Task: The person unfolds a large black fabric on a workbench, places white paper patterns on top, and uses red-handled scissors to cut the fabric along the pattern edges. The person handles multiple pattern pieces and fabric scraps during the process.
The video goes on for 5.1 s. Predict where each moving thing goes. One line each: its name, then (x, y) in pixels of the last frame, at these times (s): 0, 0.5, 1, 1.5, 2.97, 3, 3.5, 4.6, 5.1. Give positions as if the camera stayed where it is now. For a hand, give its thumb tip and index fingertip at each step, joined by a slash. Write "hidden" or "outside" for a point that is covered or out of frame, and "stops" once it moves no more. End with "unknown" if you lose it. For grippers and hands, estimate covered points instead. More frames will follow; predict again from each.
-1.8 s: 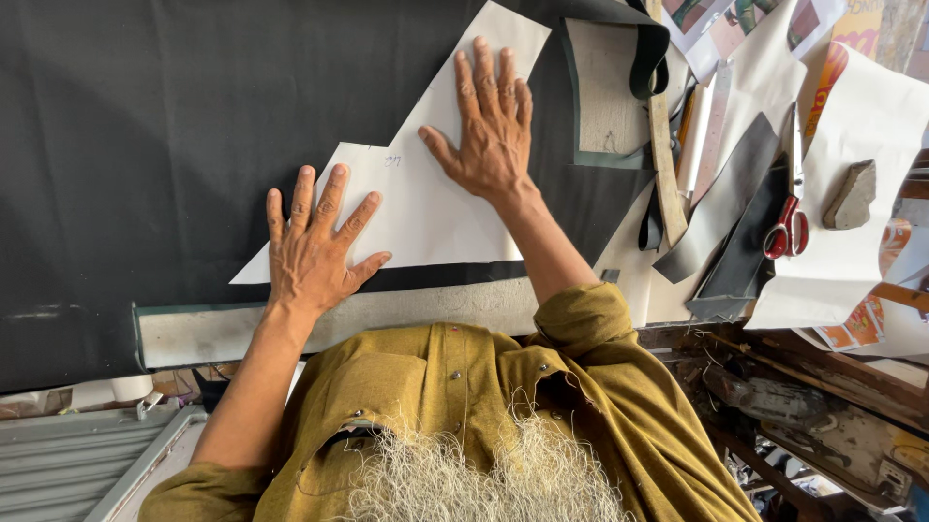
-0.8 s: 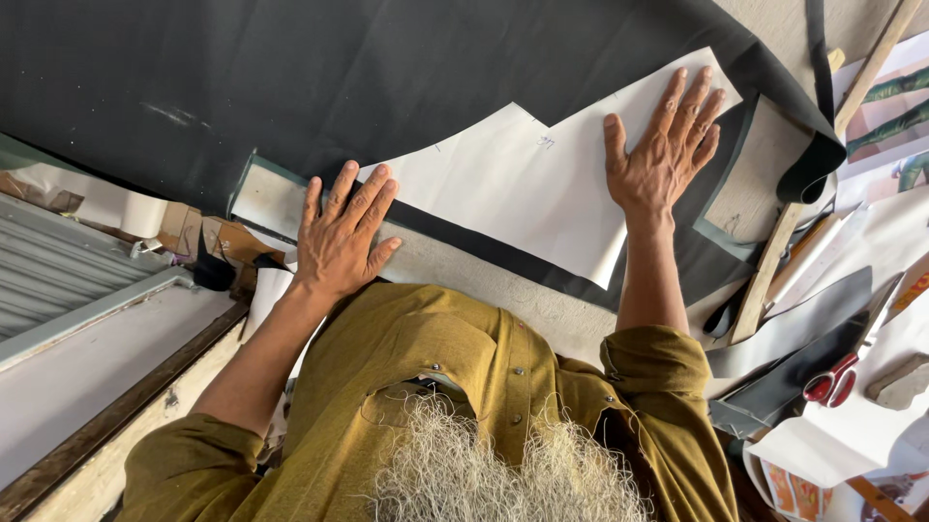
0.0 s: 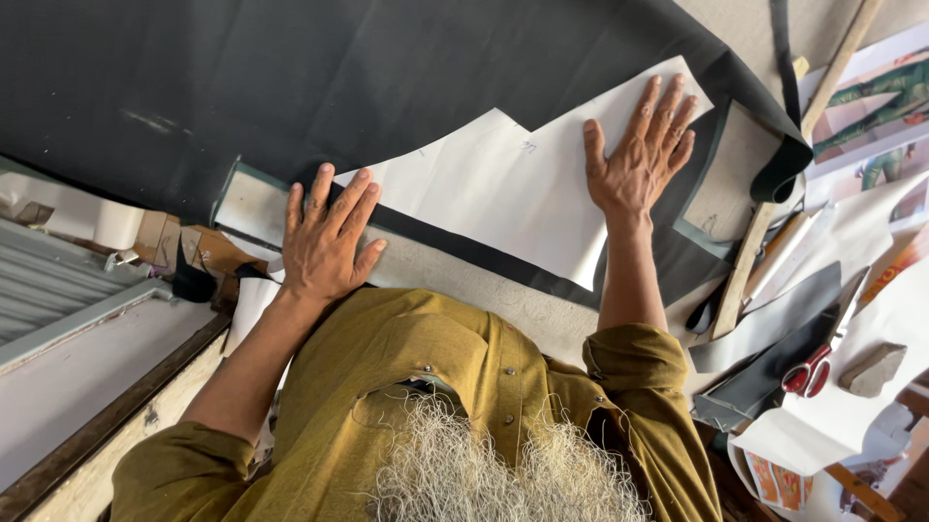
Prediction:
large angular white paper pattern: (511, 191) (538, 179) stops
red-handled scissors: (827, 348) (827, 348) (827, 348) (827, 348) (829, 320) (829, 321) (827, 322) (859, 368) (859, 368)
left hand: (383, 241)/(375, 187) (526, 215)/(520, 207) (560, 216)/(583, 159) (577, 234)/(600, 161) (557, 209)/(577, 135) (557, 209)/(577, 135) (556, 211)/(575, 138) (567, 217)/(585, 143) (554, 238)/(584, 150)
right hand: (587, 123)/(656, 82) (586, 116)/(654, 75) (595, 110)/(662, 68) (610, 134)/(676, 80) (798, 334)/(821, 330) (797, 334)/(819, 330) (796, 335)/(818, 331) (705, 296)/(723, 286) (574, 294)/(581, 272)

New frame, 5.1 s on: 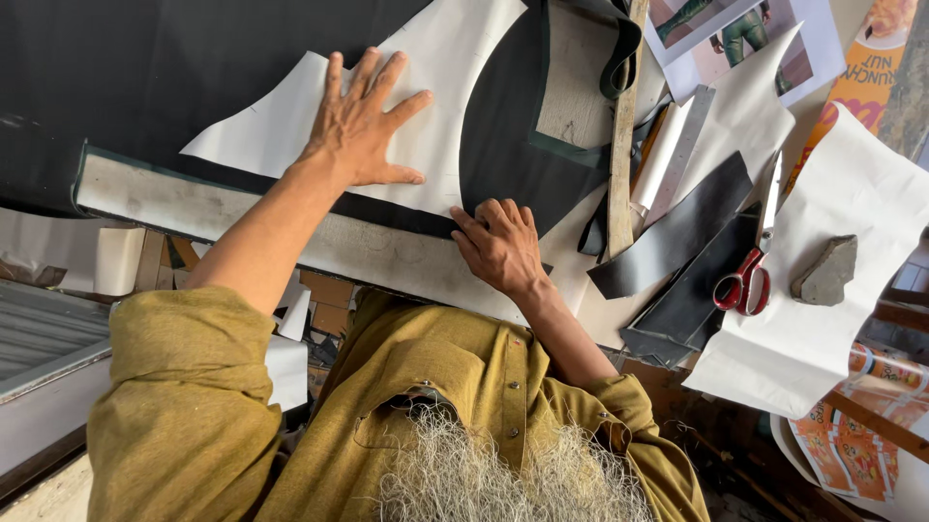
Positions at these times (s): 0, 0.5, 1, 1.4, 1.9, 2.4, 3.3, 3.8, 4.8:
red-handled scissors: (758, 249) (758, 249) (755, 243) (761, 248) (773, 234) (577, 162) (473, 84) stops
left hand: (426, 183)/(432, 89) (427, 206)/(455, 80) (437, 203)/(461, 75) (432, 203)/(463, 81) (436, 196)/(466, 69) (440, 204)/(468, 74) (419, 204)/(439, 98) (399, 191)/(412, 82) (345, 342)/(341, 310)
right hand: (458, 236)/(456, 211) (513, 248)/(509, 229) (724, 314)/(739, 296) (734, 283)/(759, 279) (755, 261)/(760, 261) (574, 213)/(584, 193) (503, 289)/(520, 274) (494, 298)/(505, 292) (527, 287)/(530, 273)

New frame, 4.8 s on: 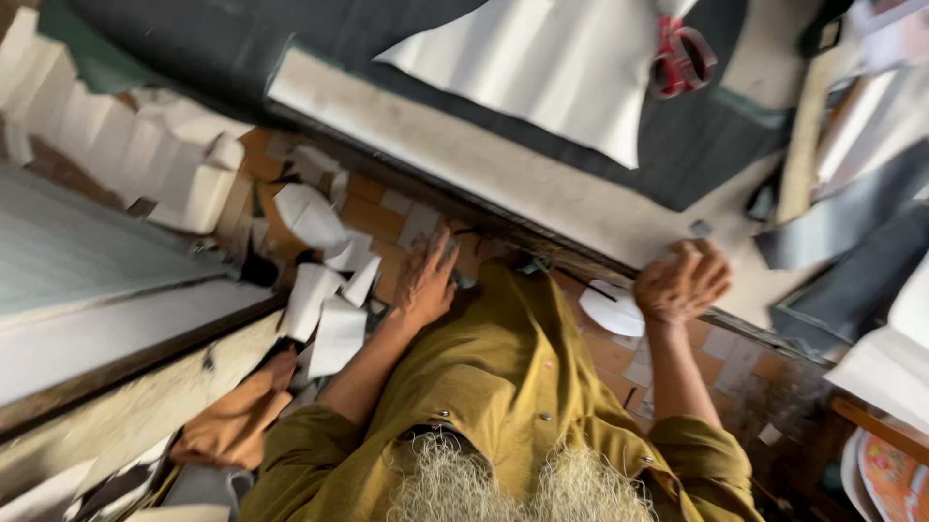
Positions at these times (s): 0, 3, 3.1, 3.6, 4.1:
large oval white paper pattern: (309, 218) (253, 255) (235, 263) (359, 209) (528, 285)
left hand: (462, 286)/(461, 255) (234, 254)/(236, 240) (215, 260)/(219, 239) (378, 269)/(375, 254) (544, 286)/(543, 271)
right hand: (672, 251)/(680, 236) (345, 120)/(293, 25) (335, 131)/(289, 32) (357, 245)/(349, 142) (546, 322)/(572, 305)

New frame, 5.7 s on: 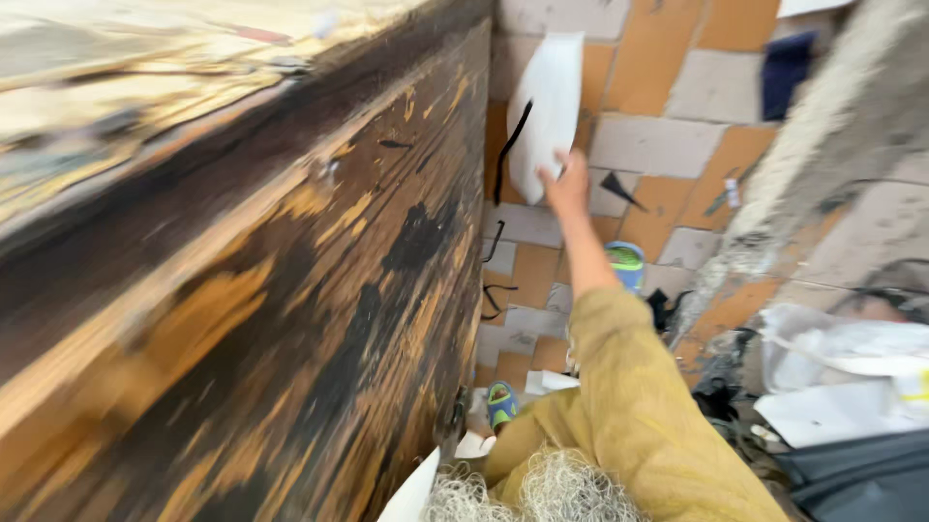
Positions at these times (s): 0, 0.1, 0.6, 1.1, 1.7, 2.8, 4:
large oval white paper pattern: (414, 493) (418, 514) outside outside outside outside outside
small oval white paper pattern: (546, 116) (555, 163) (780, 521) outside outside outside outside
left hand: outside/(342, 497) outside outside outside outside outside outside
right hand: (514, 138)/(548, 107) (528, 173)/(555, 162) outside/(701, 507) outside outside outside outside

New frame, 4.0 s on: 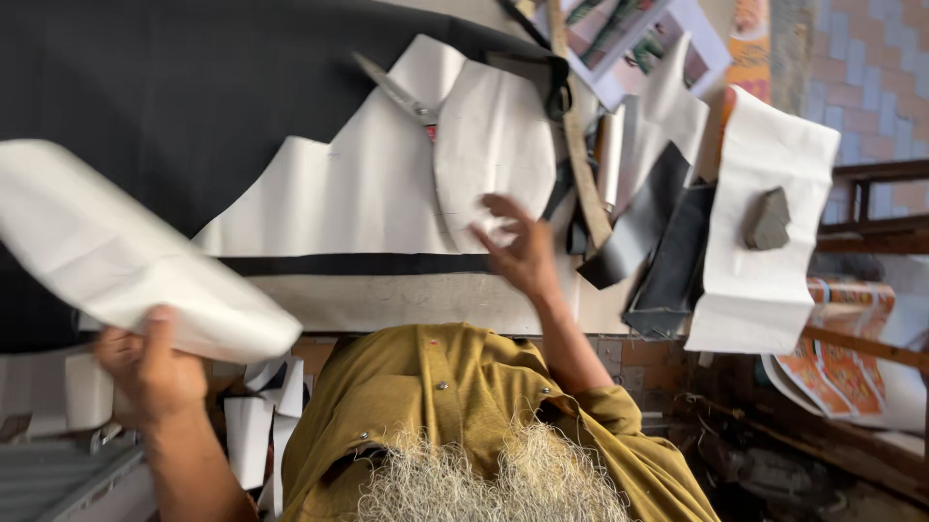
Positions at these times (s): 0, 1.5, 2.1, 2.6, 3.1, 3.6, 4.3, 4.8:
large oval white paper pattern: (131, 261) (445, 196) (242, 189) outside hidden hidden (58, 259) (448, 196)
narrow tapered white paper pattern: hidden (185, 315) (185, 315) (185, 315) (185, 315) (168, 328) (37, 410) (254, 318)
left hand: (176, 312)/(176, 300) (403, 262)/(394, 258) (298, 338)/(318, 336) (129, 399)/(137, 407) (84, 341)/(71, 337) (63, 354)/(62, 363) outside (130, 289)/(190, 237)
right hand: (476, 232)/(487, 199) (466, 228)/(472, 202) (262, 220)/(248, 149) (16, 220)/outside unknown

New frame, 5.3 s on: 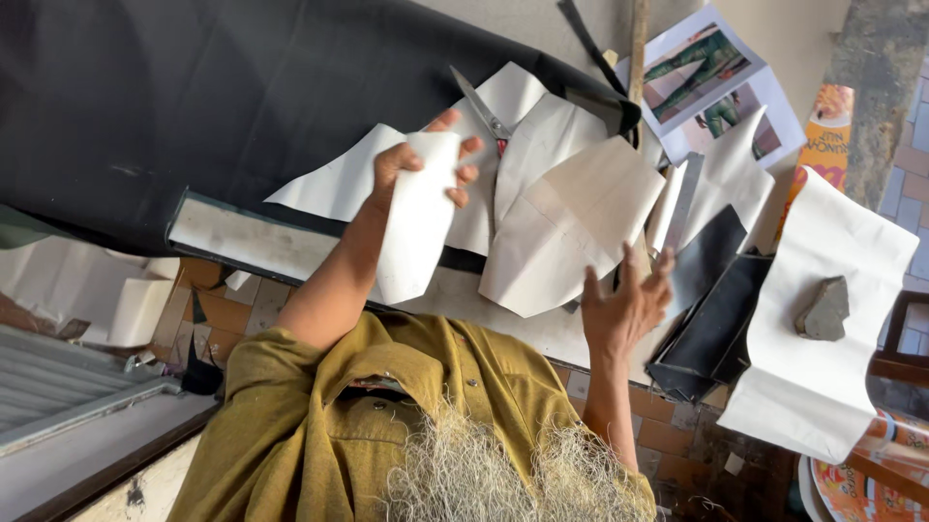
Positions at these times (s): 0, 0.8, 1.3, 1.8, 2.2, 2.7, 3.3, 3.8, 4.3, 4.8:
red-handled scissors: (498, 130) (498, 130) (498, 130) (498, 130) (498, 130) (496, 105) (504, 97) stops
large oval white paper pattern: (569, 225) (568, 212) (568, 212) (568, 212) (568, 212) (568, 212) (568, 212) (568, 212) (568, 212) (498, 257)
narrow tapered white paper pattern: (417, 215) (462, 230) (451, 86) (477, 101) (478, 102) (476, 97) (462, 93) (450, 91) (450, 91) (460, 85)
left hand: (418, 162)/(456, 115) (418, 211)/(418, 190) (402, 77)/(386, 69) (422, 93)/(432, 80) (430, 137)/(445, 123) (429, 130)/(447, 108) (408, 112)/(435, 104) (389, 98)/(407, 73) (420, 205)/(426, 161) (431, 138)/(425, 117)
right hand: (592, 271)/(632, 243) (485, 214)/(494, 183) (461, 30)/(479, 11) (485, 52)/(500, 43) (510, 73)/(527, 52) (503, 119)/(509, 94) (443, 124)/(469, 82) (436, 122)/(467, 88) (457, 137)/(463, 98) (437, 255)/(454, 219)

